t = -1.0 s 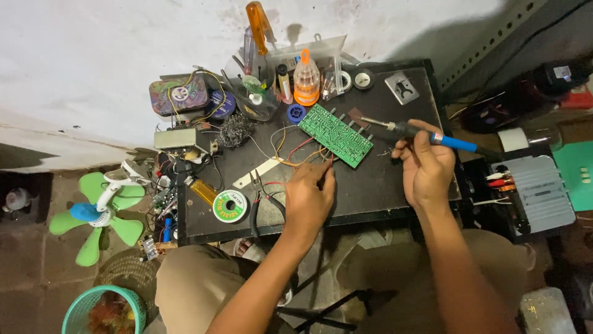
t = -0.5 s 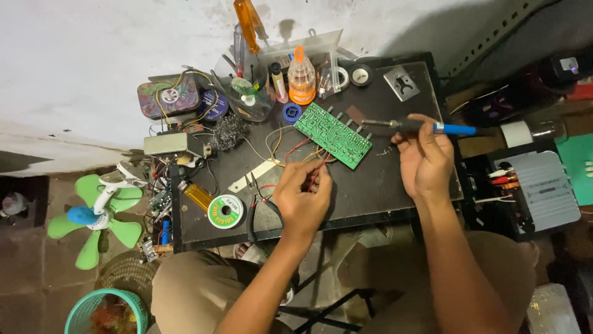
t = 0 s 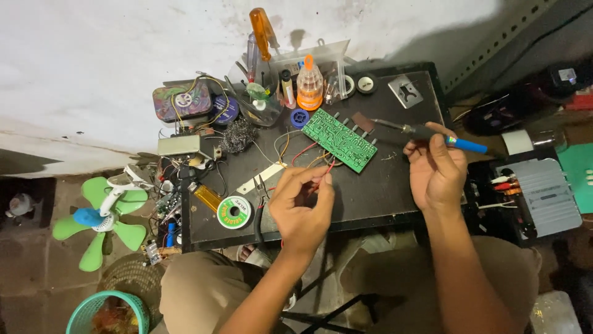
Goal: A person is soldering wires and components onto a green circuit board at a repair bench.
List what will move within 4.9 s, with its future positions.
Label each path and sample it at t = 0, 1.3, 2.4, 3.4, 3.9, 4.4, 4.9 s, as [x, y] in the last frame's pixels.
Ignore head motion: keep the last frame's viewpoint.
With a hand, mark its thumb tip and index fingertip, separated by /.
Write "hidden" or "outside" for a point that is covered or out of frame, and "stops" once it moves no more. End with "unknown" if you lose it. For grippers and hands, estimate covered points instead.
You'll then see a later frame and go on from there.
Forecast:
blue-handled soldering iron: [431, 135] [426, 108] [423, 119] stops
black and red cutting pliers: [261, 202] [261, 202] [261, 202] [323, 242] [361, 195] [346, 211] [350, 208]
thin red wire: [324, 173] [297, 158] [242, 139] [246, 157] [301, 182] [312, 201] [312, 202]
left hand: [326, 175]/[326, 166] [299, 172]/[293, 149] [243, 151]/[240, 133] [248, 165]/[247, 146] [302, 185]/[306, 170] [323, 197]/[331, 187] [319, 197]/[327, 187]
right hand: [436, 134]/[427, 124] [444, 119]/[429, 117] [401, 146]/[404, 140] [328, 238]/[320, 230] [347, 252]/[346, 173] [357, 233]/[334, 187] [362, 229]/[337, 193]

